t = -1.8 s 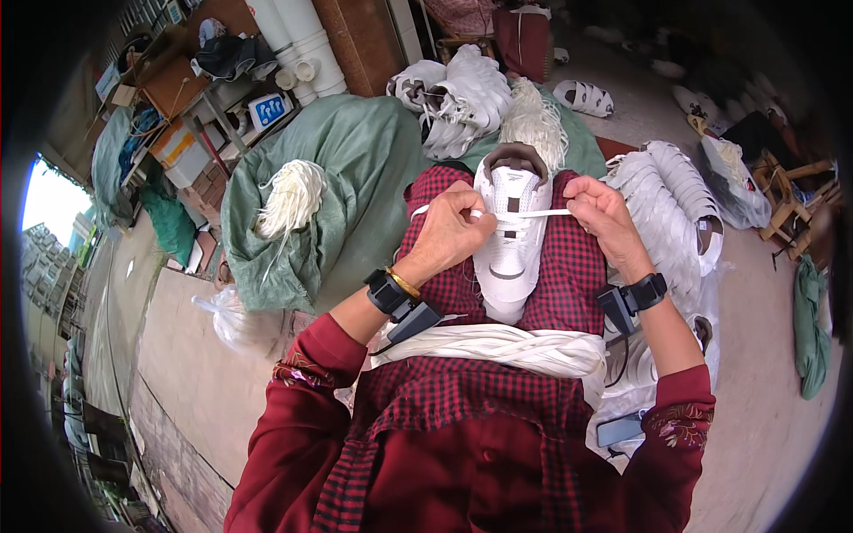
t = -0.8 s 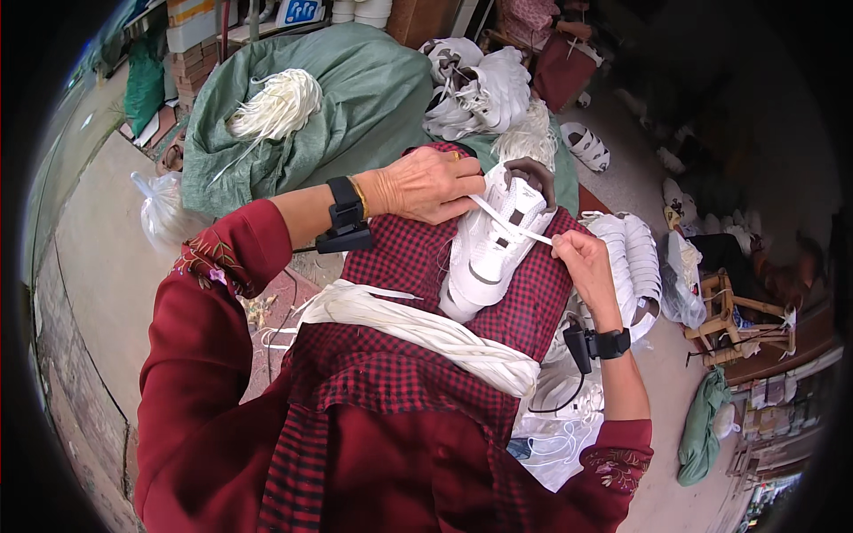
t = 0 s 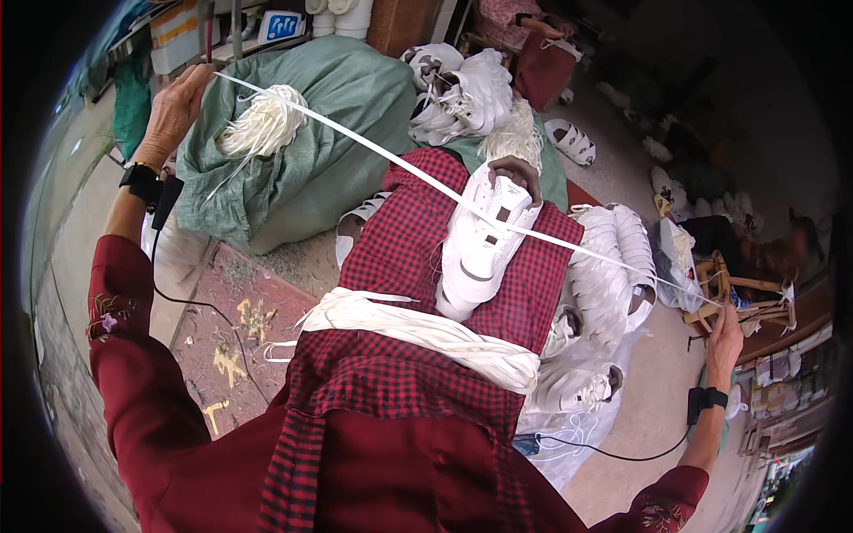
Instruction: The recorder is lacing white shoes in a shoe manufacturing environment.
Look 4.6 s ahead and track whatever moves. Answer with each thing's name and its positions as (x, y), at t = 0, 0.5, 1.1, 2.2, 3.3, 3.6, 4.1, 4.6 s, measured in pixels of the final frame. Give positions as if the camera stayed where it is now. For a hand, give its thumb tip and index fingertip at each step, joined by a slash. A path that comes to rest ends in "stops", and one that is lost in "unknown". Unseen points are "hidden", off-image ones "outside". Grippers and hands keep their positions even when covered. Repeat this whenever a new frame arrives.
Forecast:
left hand: (206, 81)/(209, 70) (283, 105)/(293, 83) (466, 203)/(472, 199) (470, 206)/(491, 191) (536, 215)/(536, 208) (535, 208)/(524, 212) (479, 212)/(480, 206) (487, 218)/(487, 214)
right hand: (721, 310)/(722, 308) (685, 298)/(686, 292) (529, 229)/(534, 232) (536, 229)/(534, 222) (580, 223)/(590, 213) (553, 210)/(563, 202) (506, 191)/(502, 181) (508, 190)/(502, 178)

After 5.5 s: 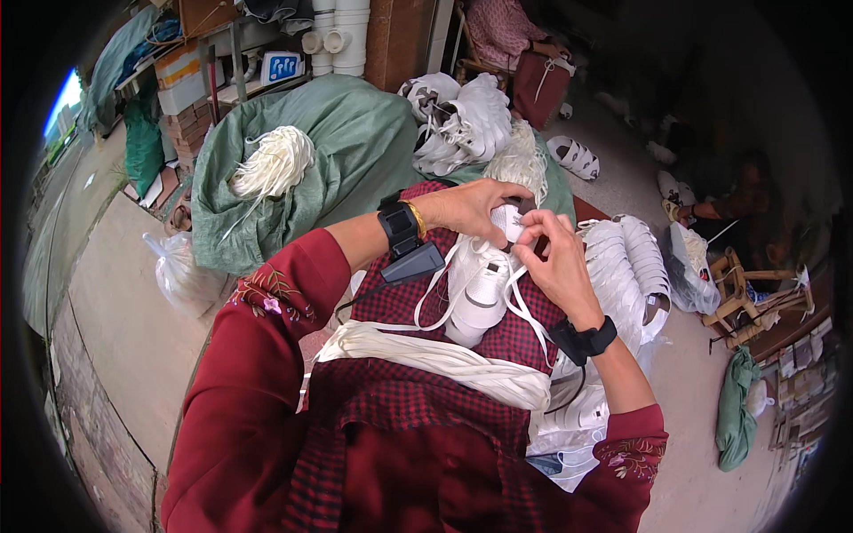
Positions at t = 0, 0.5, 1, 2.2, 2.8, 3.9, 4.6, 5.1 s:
left hand: (500, 244)/(532, 199) (506, 237)/(530, 208) (504, 245)/(502, 242) (472, 216)/(476, 219) (440, 195)/(438, 190) (513, 230)/(516, 225) (498, 244)/(510, 229) (491, 247)/(511, 226)
right hand: (523, 248)/(528, 223) (578, 239)/(582, 233) (567, 247)/(574, 246) (527, 264)/(529, 239) (472, 216)/(470, 217) (522, 250)/(520, 247) (513, 250)/(513, 250) (511, 251)/(512, 251)

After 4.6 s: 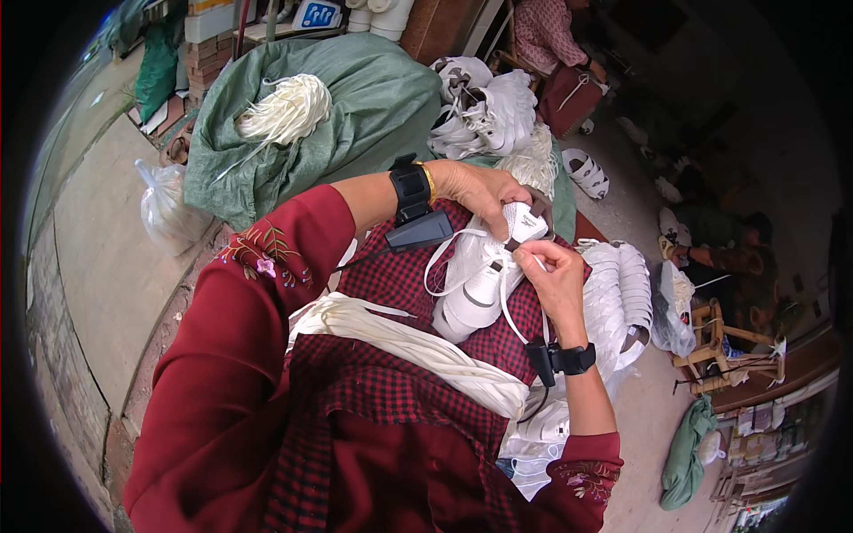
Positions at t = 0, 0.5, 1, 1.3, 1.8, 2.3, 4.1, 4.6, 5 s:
left hand: (506, 243)/(519, 231) (498, 245)/(521, 228) (499, 240)/(499, 230) (490, 234)/(483, 227) (435, 179)/(429, 176) (388, 147)/(387, 145) (473, 234)/(476, 223) (483, 299)/(496, 278) (481, 298)/(496, 277)
right hand: (519, 253)/(518, 253) (516, 254)/(517, 253) (516, 252)/(516, 252) (518, 253)/(518, 254) (535, 261)/(545, 239) (589, 256)/(591, 255) (529, 268)/(529, 255) (514, 283)/(523, 272) (531, 276)/(538, 260)

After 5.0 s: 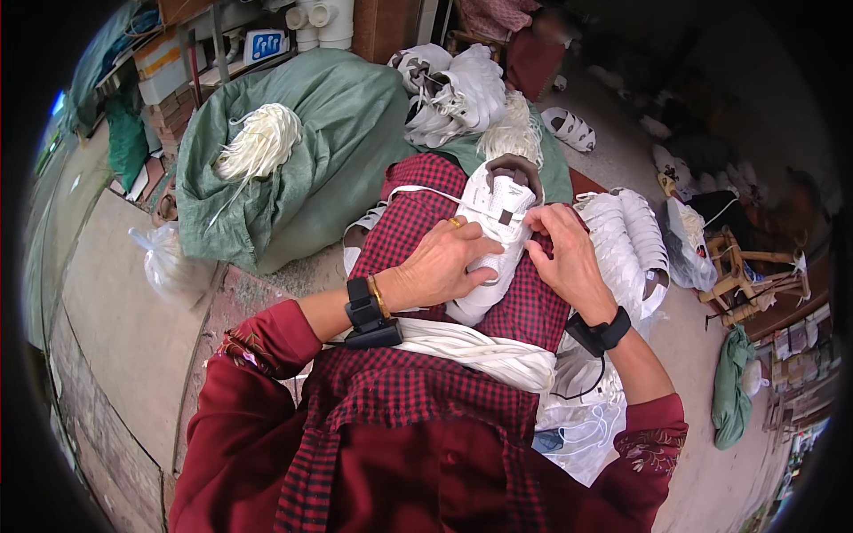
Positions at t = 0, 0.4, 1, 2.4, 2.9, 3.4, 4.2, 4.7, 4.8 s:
left hand: (488, 277)/(498, 253) (472, 222)/(469, 205) (455, 193)/(445, 192) (462, 174)/(455, 191) (454, 160)/(443, 185) (453, 195)/(434, 217) (420, 168)/(416, 161) (480, 221)/(484, 215) (476, 227)/(477, 221)
right hand: (532, 244)/(535, 227) (526, 252)/(535, 241) (515, 233)/(534, 238) (519, 229)/(519, 223) (520, 231)/(524, 225) (527, 225)/(531, 231) (529, 220)/(523, 219) (526, 227)/(526, 219) (525, 233)/(528, 219)

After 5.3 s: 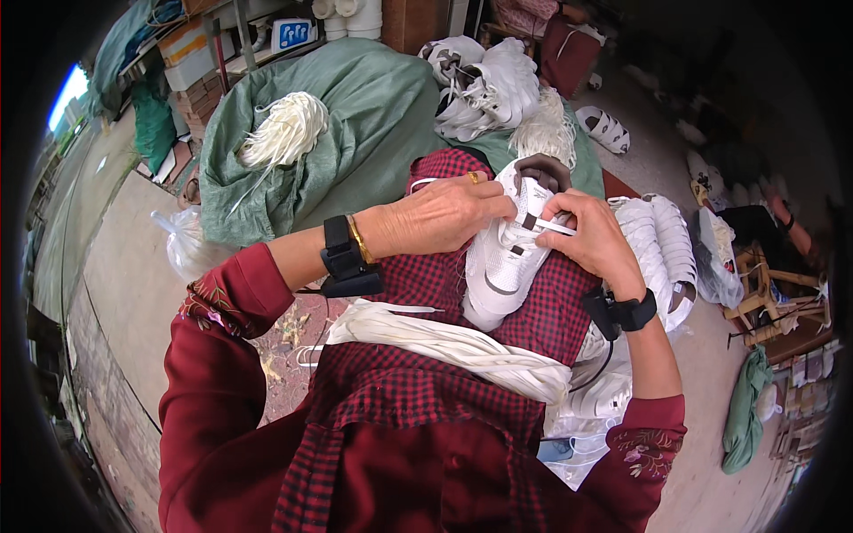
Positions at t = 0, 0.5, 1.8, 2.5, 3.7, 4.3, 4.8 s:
left hand: (480, 226)/(497, 217) (490, 215)/(489, 212) (504, 199)/(513, 177) (520, 195)/(513, 166) (237, 107)/(239, 100) (321, 111)/(338, 90) (486, 184)/(498, 179)
right hand: (544, 244)/(554, 221) (541, 241)/(549, 218) (539, 217)/(554, 207) (554, 227)/(563, 207) (752, 305)/(752, 300) (645, 258)/(647, 251) (559, 232)/(560, 226)

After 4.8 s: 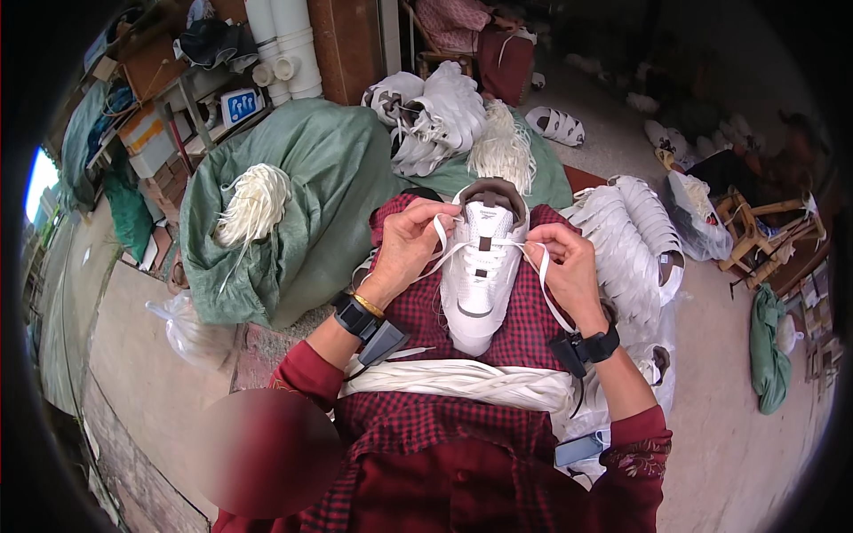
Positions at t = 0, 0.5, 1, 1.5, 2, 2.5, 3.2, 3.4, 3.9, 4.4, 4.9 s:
flat white shoelace: (484, 249) (486, 250) (488, 250) (488, 251) (484, 254) (483, 256) (489, 256) (492, 254) (492, 254) (496, 248) (504, 248)
left hand: (448, 220)/(459, 212) (448, 229)/(457, 219) (455, 232)/(456, 224) (454, 238)/(458, 232) (446, 228)/(470, 213) (461, 230)/(447, 227) (460, 236)/(458, 227) (464, 232)/(459, 228) (515, 186)/(512, 201) (475, 162)/(471, 172) (521, 164)/(517, 175)
right hand: (528, 247)/(528, 240) (526, 245)/(527, 242) (512, 242)/(515, 235) (513, 242)/(513, 228) (518, 245)/(514, 225) (521, 238)/(513, 236) (495, 177)/(498, 195) (511, 181)/(502, 198) (522, 191)/(505, 206) (518, 192)/(506, 199) (495, 233)/(501, 231)

